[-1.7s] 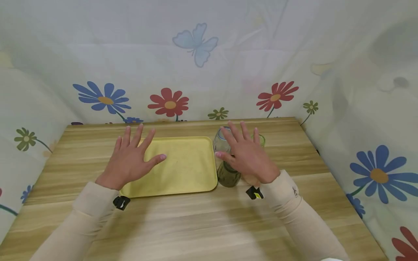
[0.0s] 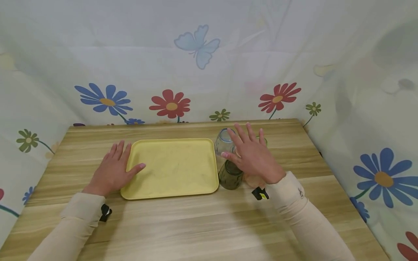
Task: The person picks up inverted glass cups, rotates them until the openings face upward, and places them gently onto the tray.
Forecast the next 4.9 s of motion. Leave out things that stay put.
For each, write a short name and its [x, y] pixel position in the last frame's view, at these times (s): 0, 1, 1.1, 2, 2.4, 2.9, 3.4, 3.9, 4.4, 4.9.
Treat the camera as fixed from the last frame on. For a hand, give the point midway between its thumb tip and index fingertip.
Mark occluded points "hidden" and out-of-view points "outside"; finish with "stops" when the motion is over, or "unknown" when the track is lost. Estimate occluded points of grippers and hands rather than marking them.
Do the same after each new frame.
left hand: [135, 153] [132, 158] [132, 159] [129, 162] stops

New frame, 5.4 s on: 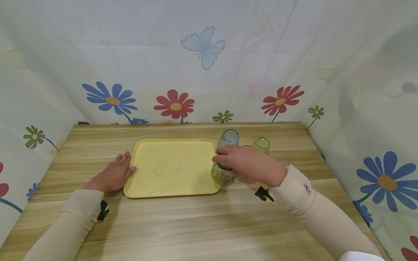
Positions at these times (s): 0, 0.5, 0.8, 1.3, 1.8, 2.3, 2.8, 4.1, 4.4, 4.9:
dark smoky green glass: [222, 173] [215, 173] [211, 172] [208, 170] [202, 167] [197, 165] [194, 163] [188, 159] [186, 158] [181, 157]
right hand: [219, 165] [213, 164] [208, 164] [204, 162] [198, 159] [192, 158] [190, 156] [184, 153] [182, 152] [177, 152]

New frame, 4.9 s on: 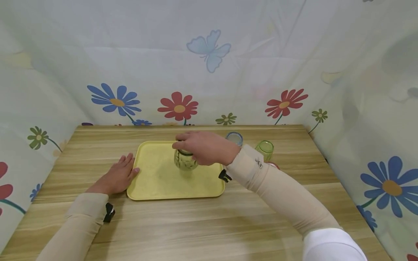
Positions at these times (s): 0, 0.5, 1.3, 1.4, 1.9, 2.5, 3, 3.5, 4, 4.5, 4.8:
dark smoky green glass: [185, 159] [182, 158] [173, 156] [173, 156] [169, 155] [165, 153] [164, 152] [161, 151] [159, 150] [153, 147] [153, 146]
right hand: [181, 154] [178, 153] [168, 150] [167, 149] [163, 149] [159, 147] [156, 144] [153, 143] [154, 144] [153, 140] [154, 138]

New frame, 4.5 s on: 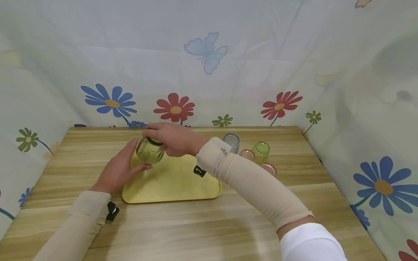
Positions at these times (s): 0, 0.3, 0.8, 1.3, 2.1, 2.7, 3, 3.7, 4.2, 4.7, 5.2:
dark smoky green glass: [150, 149] [149, 148] [149, 143] [150, 134] [140, 130] [151, 124] [153, 125] [151, 130] [146, 132] [143, 134] [142, 138]
left hand: [144, 151] [147, 149] [146, 147] [141, 136] [147, 131] [140, 123] [141, 121] [139, 124] [136, 126] [133, 128] [132, 131]
right hand: [150, 141] [151, 139] [153, 135] [159, 127] [146, 138] [151, 122] [156, 119] [156, 122] [153, 124] [150, 126] [148, 130]

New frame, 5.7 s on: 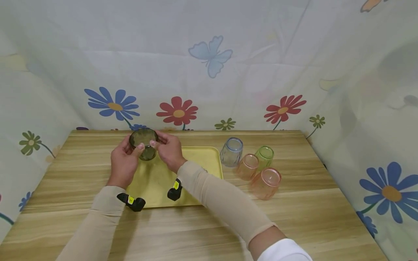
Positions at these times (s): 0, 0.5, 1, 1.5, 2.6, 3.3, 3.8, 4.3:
left hand: [136, 138] [135, 140] [132, 140] [132, 139] [144, 147] [137, 158] [136, 166] [137, 171]

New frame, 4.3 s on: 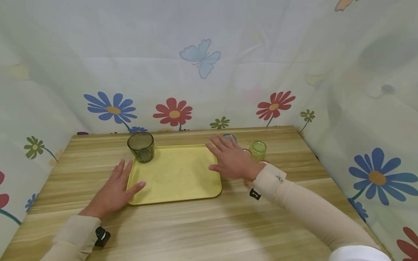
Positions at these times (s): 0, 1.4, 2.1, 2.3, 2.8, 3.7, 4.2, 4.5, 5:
large pink glass: [251, 184] [258, 173] [256, 174] [255, 175] [252, 175] [239, 176] [234, 174] [227, 172] [216, 172]
left hand: [137, 170] [132, 176] stops
right hand: [204, 154] [249, 168] [250, 172] [252, 174] [249, 174] [237, 174] [232, 172] [225, 169] [211, 166]

